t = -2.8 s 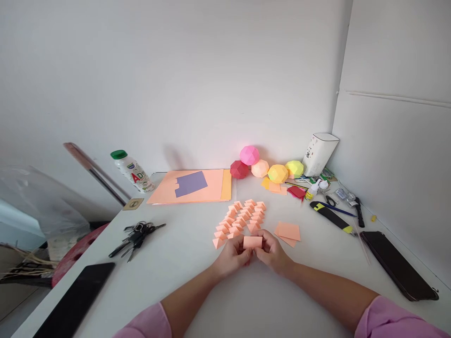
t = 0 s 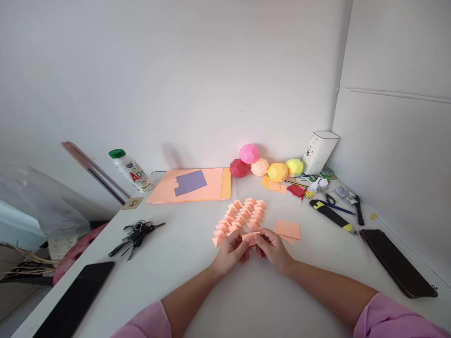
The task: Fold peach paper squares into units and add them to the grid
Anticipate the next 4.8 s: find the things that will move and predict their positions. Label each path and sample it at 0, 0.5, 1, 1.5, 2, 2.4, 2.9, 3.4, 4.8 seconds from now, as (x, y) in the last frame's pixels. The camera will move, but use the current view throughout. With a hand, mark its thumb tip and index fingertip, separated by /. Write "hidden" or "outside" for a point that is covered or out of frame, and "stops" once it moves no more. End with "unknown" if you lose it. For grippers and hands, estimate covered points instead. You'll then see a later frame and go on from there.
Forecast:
left hand: (249, 238)/(248, 247) (250, 238)/(246, 248) (251, 239)/(245, 249) (251, 239)/(245, 249) (254, 243)/(245, 250) (254, 242)/(244, 250) (255, 246)/(244, 254) (253, 244)/(245, 251) (248, 239)/(239, 246)

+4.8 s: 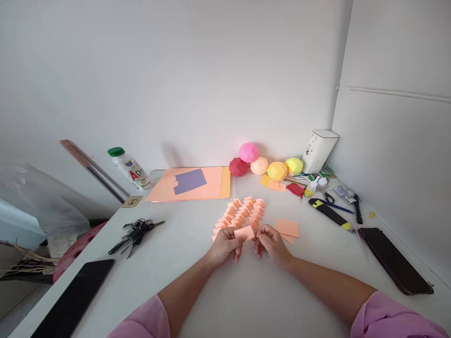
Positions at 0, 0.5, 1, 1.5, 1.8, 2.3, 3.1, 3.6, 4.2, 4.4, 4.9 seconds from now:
left hand: (247, 237)/(238, 244) (251, 243)/(246, 252) (245, 233)/(241, 240) (243, 229)/(245, 237) (242, 228)/(247, 236) (243, 229)/(247, 237) (247, 236)/(248, 236) (245, 230)/(244, 236) (248, 231)/(246, 239) (249, 232)/(247, 240) (251, 236)/(246, 243)
right hand: (258, 238)/(260, 240) (252, 240)/(254, 245) (256, 234)/(259, 242) (254, 234)/(256, 240) (254, 235)/(255, 240) (253, 236)/(255, 240) (253, 238)/(252, 237) (253, 242)/(250, 237) (249, 245)/(243, 245) (251, 240)/(250, 249) (255, 234)/(254, 238)

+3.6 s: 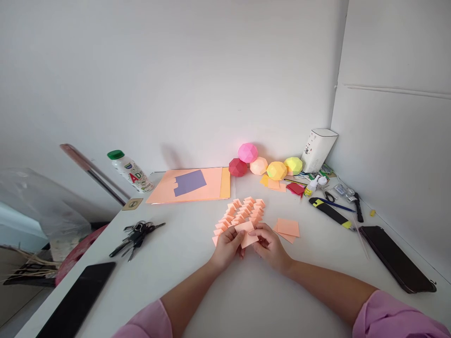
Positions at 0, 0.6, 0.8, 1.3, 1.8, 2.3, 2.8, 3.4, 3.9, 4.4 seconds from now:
left hand: (245, 230)/(244, 237) (248, 232)/(246, 239) (249, 232)/(248, 241) (251, 236)/(246, 244) (251, 237)/(243, 244) (250, 237)/(246, 243) (250, 236)/(249, 240) (250, 236)/(250, 241) (252, 237)/(249, 243) (252, 240)/(248, 245)
right hand: (253, 242)/(250, 238) (249, 245)/(244, 246) (251, 241)/(250, 250) (256, 235)/(254, 238) (255, 236)/(254, 239) (254, 234)/(257, 234) (253, 234)/(253, 243) stops

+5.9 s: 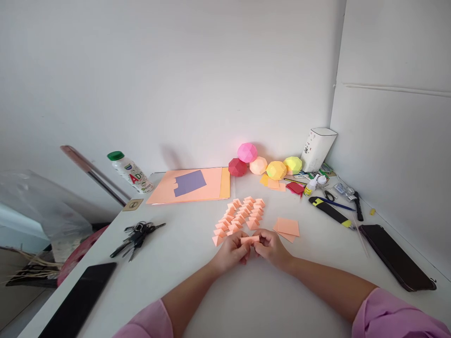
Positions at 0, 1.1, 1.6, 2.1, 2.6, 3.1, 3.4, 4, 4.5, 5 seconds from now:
left hand: (253, 242)/(247, 247) (249, 246)/(246, 245) (249, 236)/(244, 242) (249, 236)/(244, 239) (249, 236)/(245, 239) (246, 231)/(244, 239) (248, 233)/(245, 240) (244, 229)/(243, 239) (242, 227)/(241, 239) (246, 231)/(243, 242)
right hand: (255, 246)/(258, 247) (253, 240)/(260, 246) (254, 237)/(258, 245) (254, 234)/(257, 243) (252, 238)/(254, 239) (252, 239)/(254, 244) (252, 237)/(254, 244) (253, 239)/(248, 236) (250, 245)/(247, 239) (252, 239)/(253, 243)

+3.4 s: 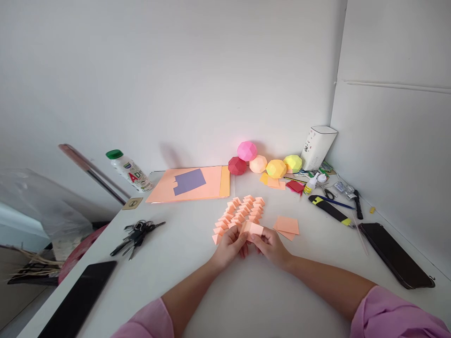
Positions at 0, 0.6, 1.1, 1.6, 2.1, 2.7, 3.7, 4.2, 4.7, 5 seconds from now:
right hand: (252, 235)/(254, 243) (253, 237)/(248, 235) (250, 243)/(247, 238) (252, 238)/(253, 241) (253, 233)/(255, 240) (253, 233)/(253, 238) (254, 231)/(256, 228) (254, 230)/(253, 237) stops

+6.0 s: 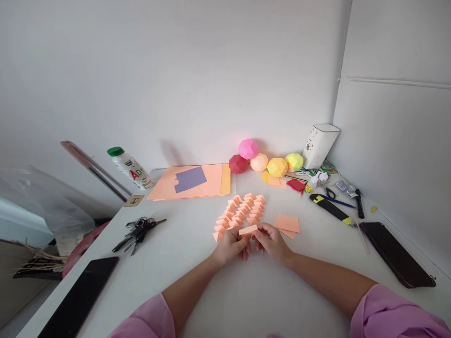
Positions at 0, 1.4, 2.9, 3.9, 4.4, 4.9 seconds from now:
peach paper square: (248, 230) (247, 233) (250, 230) (254, 234) (253, 240) (250, 235)
left hand: (252, 234)/(250, 241) (247, 242)/(246, 250) (249, 230)/(237, 231) (252, 235)/(251, 239) (251, 237)/(246, 231) (248, 233)/(250, 223)
right hand: (254, 230)/(256, 238) (257, 243)/(259, 242) (255, 234)/(261, 239) (254, 235)/(257, 238) (254, 244)/(256, 245) (252, 234)/(257, 240)

